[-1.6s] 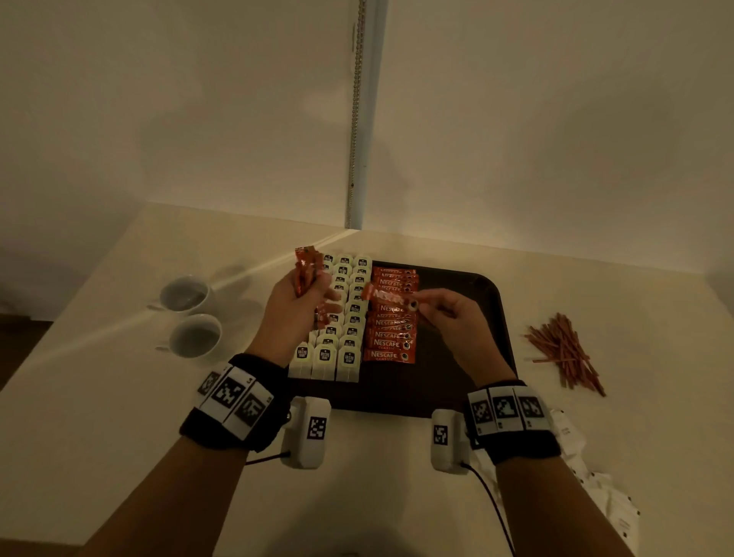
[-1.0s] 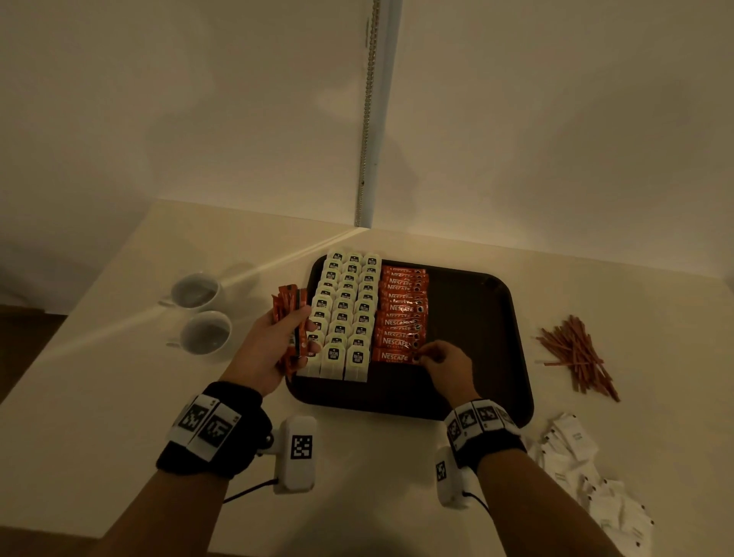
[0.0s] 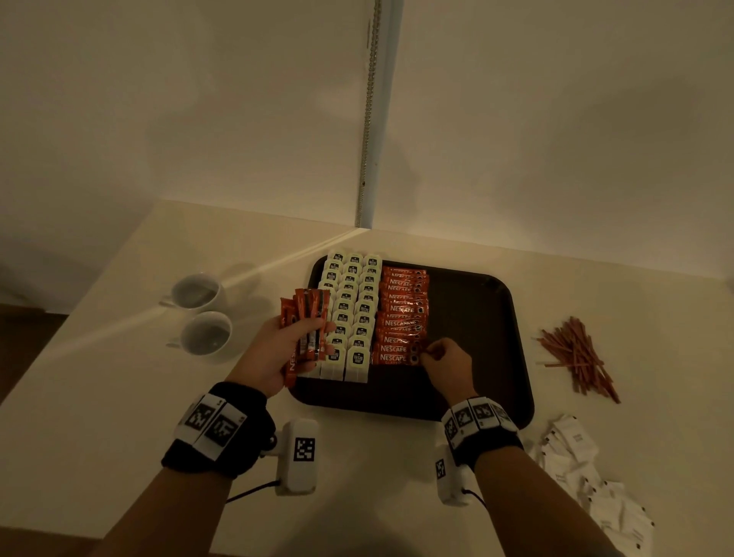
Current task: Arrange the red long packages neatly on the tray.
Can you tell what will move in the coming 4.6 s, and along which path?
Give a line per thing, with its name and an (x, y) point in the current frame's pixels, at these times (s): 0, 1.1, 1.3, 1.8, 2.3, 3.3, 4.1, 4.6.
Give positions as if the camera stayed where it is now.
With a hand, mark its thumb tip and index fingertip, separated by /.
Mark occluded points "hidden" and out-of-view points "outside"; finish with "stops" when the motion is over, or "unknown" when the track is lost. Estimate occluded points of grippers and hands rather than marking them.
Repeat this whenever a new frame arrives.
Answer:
bunch of red Nescafe sachets: (305, 324) (330, 287) (330, 289) (325, 294) (312, 300) (298, 309) (325, 287) (318, 271)
red Nescafe sachet: hidden (373, 306) (366, 302) (365, 308) (372, 311) (397, 362) (396, 373) (396, 373)
red Nescafe sachet: hidden hidden hidden hidden hidden hidden (353, 315) (363, 292)
left hand: (320, 316)/(326, 313) (356, 297)/(352, 289) (353, 299)/(348, 290) (346, 300)/(345, 296) (336, 301)/(337, 299) (318, 305)/(319, 305) (358, 300)/(349, 301) (347, 283)/(342, 286)
right hand: (424, 355)/(428, 350) (365, 309)/(363, 288) (366, 307)/(362, 295) (372, 307)/(373, 304) (401, 311)/(396, 305) (421, 363)/(422, 357) (368, 295)/(368, 293) (373, 303)/(375, 284)

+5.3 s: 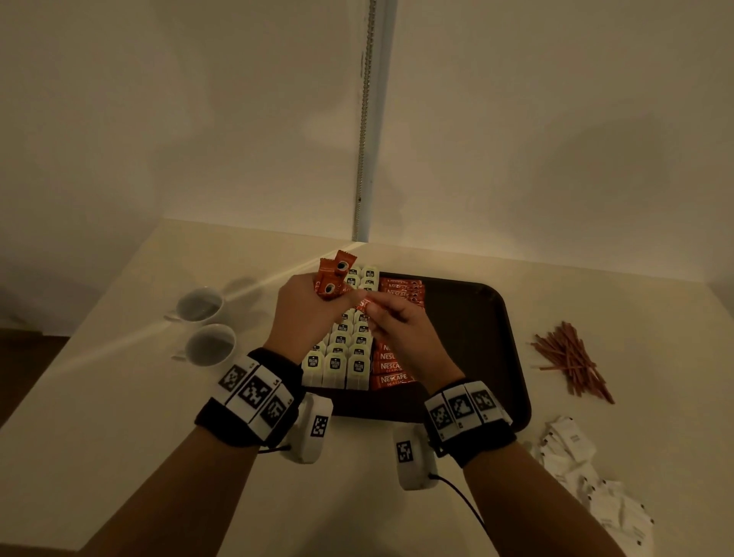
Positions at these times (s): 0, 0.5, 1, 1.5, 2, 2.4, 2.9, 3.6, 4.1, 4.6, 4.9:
bunch of red Nescafe sachets: (333, 277) (311, 296) (292, 332) (297, 328) (306, 331) (320, 320) (329, 280) (309, 296) (280, 317) (290, 334) (296, 336)
red Nescafe sachet: (362, 304) (364, 309) (398, 388) (395, 377) (395, 380) (397, 380) (397, 380) (397, 380) hidden hidden hidden
red Nescafe sachet: hidden hidden hidden hidden (335, 317) (362, 327) (364, 306) (365, 304) (396, 379) (392, 386) (392, 387)
left hand: (362, 289)/(352, 292) (341, 298)/(339, 302) (297, 315)/(304, 316) (301, 315)/(310, 313) (329, 320)/(331, 323) (351, 330)/(346, 327) (358, 293)/(354, 291) (343, 295)/(342, 298) (302, 318)/(301, 323) (300, 327)/(302, 324) (305, 320)/(311, 323)
right hand: (370, 309)/(359, 294) (390, 309)/(378, 299) (421, 387)/(418, 381) (419, 378)/(417, 373) (419, 382)/(423, 377) (411, 342)/(411, 344) (380, 319)/(373, 302) (392, 304)/(383, 299) (419, 377)/(414, 370) (415, 388)/(413, 381) (416, 388)/(416, 380)

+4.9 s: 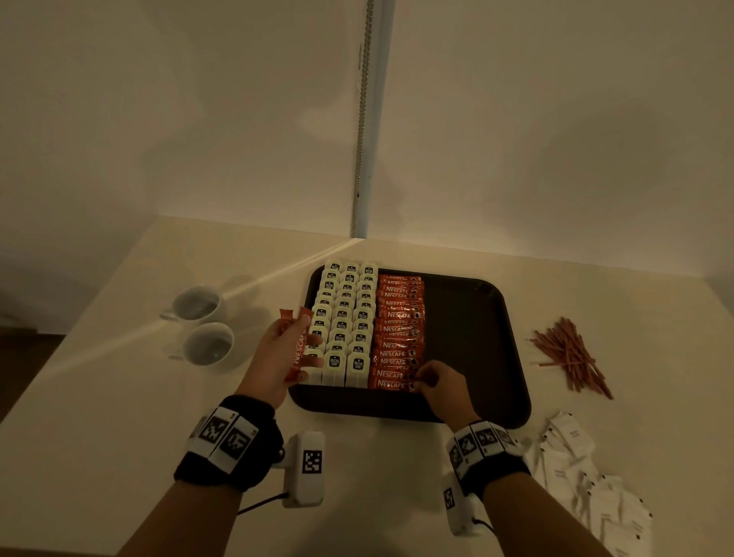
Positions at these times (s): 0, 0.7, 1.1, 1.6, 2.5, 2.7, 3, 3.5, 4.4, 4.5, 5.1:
bunch of red Nescafe sachets: (296, 334) (325, 317) hidden hidden hidden hidden hidden hidden hidden hidden hidden
red Nescafe sachet: hidden (355, 339) (364, 323) (374, 320) (388, 343) (396, 381) (398, 393) stops
red Nescafe sachet: hidden hidden (320, 310) (338, 292) (322, 304) (311, 314) (306, 320) (312, 320) (367, 305) (366, 305) (380, 303)
left hand: (305, 318)/(311, 321) (349, 332)/(351, 329) (351, 320)/(350, 321) (363, 309)/(357, 305) (325, 298)/(343, 324) (300, 316)/(324, 324) (290, 329)/(314, 316) (308, 338)/(321, 316) (349, 310)/(353, 287) (351, 309)/(352, 290) (359, 325)/(370, 310)
right hand: (416, 385)/(417, 377) (380, 334)/(374, 317) (386, 316)/(384, 312) (369, 324)/(366, 318) (416, 343)/(412, 338) (424, 376)/(421, 372) (425, 392)/(423, 388) (422, 391)/(423, 385) (384, 312)/(377, 295) (384, 309)/(376, 297) (389, 292)/(388, 281)

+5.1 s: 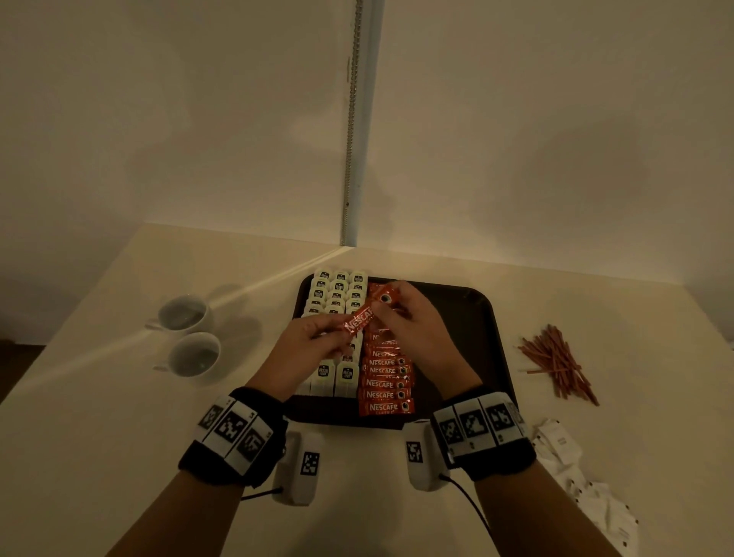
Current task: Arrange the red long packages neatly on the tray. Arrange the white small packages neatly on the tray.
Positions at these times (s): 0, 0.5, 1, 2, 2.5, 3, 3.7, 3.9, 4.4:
red Nescafe sachet: (367, 312) (355, 325) (388, 404) stops
pile of white sugar packets: (579, 482) (579, 482) (579, 482) (579, 482) (565, 483) (562, 481) (479, 502) (436, 493) (376, 480)
left hand: (346, 334)/(357, 319) (342, 326)/(344, 309) (254, 399)/(264, 391) (301, 420)/(314, 411) (530, 554)/(551, 453) (546, 548)/(579, 451) outside/(502, 461) (440, 556)/(461, 456) (370, 539)/(387, 441)
right hand: (376, 302)/(375, 291) (382, 329)/(369, 316) (419, 400)/(411, 396) (442, 403)/(449, 384) (566, 533)/(619, 479) (559, 530)/(582, 467) (481, 540)/(500, 468) (449, 550)/(461, 460) (392, 549)/(402, 429)

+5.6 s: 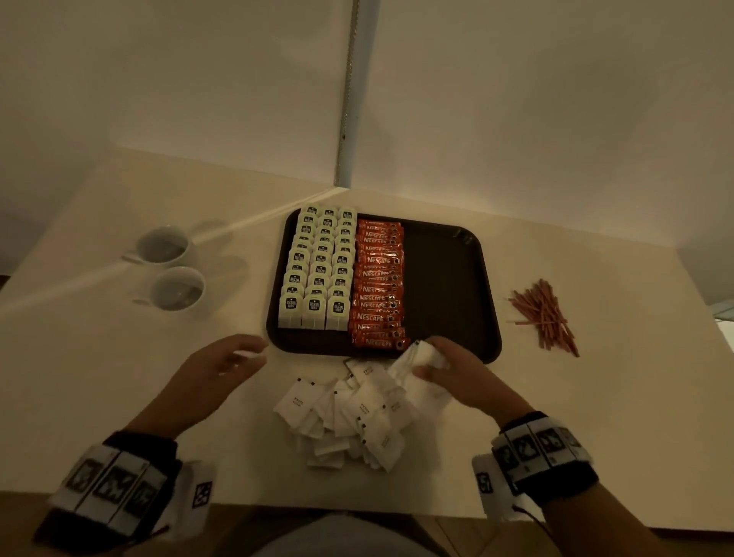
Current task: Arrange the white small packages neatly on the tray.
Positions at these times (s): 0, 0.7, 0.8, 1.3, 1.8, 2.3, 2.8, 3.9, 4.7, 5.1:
small stack of white sugar packets: (420, 370) (390, 250) (382, 252) (353, 213) (354, 197) (328, 208) (314, 216) (336, 192) (327, 226) (326, 227)
white sugar packet: hidden hidden (409, 218) (410, 219) (399, 205) (434, 223) (417, 226) (422, 207) stops
white sugar packet: hidden hidden hidden hidden hidden hidden hidden (387, 188) (446, 231) (438, 232)
left hand: (266, 361)/(274, 352) (387, 204)/(420, 233) (389, 206)/(414, 232) (385, 218)/(384, 206) (382, 206)/(379, 187) (333, 197)/(343, 184) (317, 208)/(325, 199) (362, 194)/(357, 182) (327, 215)/(342, 211) (323, 217)/(339, 212)
right hand: (410, 368)/(411, 350) (402, 225)/(387, 193) (409, 217)/(398, 196) (427, 216)/(424, 183) (406, 229)/(405, 218) (441, 233)/(442, 230) (427, 234)/(430, 233) (384, 198)/(382, 178) (455, 235)/(456, 231) (447, 234)/(452, 236)

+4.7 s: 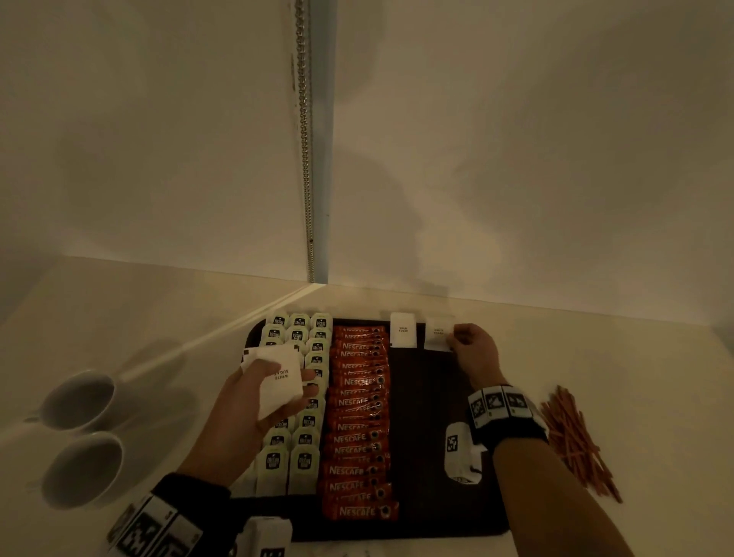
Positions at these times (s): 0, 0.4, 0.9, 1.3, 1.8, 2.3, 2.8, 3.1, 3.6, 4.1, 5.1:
small stack of white sugar packets: (275, 377) (273, 379) (283, 360) (270, 350) (265, 345) (275, 365) (265, 375) (273, 372) (277, 339) (288, 348) (281, 371)
white sugar packet: (438, 334) (429, 332) (423, 333) (429, 334) (429, 334) (429, 334) (429, 334) (429, 334) (429, 334) (429, 334) hidden
white sugar packet: hidden hidden hidden (324, 347) (321, 345) (388, 335) (405, 338) stops
white sugar packet: hidden hidden hidden hidden hidden hidden hidden hidden (318, 339) (330, 330) (431, 338)
left hand: (275, 361)/(296, 352) (270, 365)/(291, 355) (285, 346)/(285, 333) (310, 346)/(307, 335) (308, 344)/(301, 327) (287, 348)/(304, 345) (254, 356)/(283, 352) (265, 355)/(289, 350) (305, 342)/(307, 329) (324, 352)/(321, 333) (242, 330)/(301, 338)
right hand: (448, 338)/(450, 331) (440, 334)/(446, 335) (427, 316)/(434, 315) (330, 318)/(324, 317) (335, 363)/(332, 350) (394, 348)/(393, 337) (417, 345)/(421, 339) (417, 344)/(425, 342) (332, 343)/(331, 335) (336, 322)/(336, 301) (444, 342)/(451, 339)

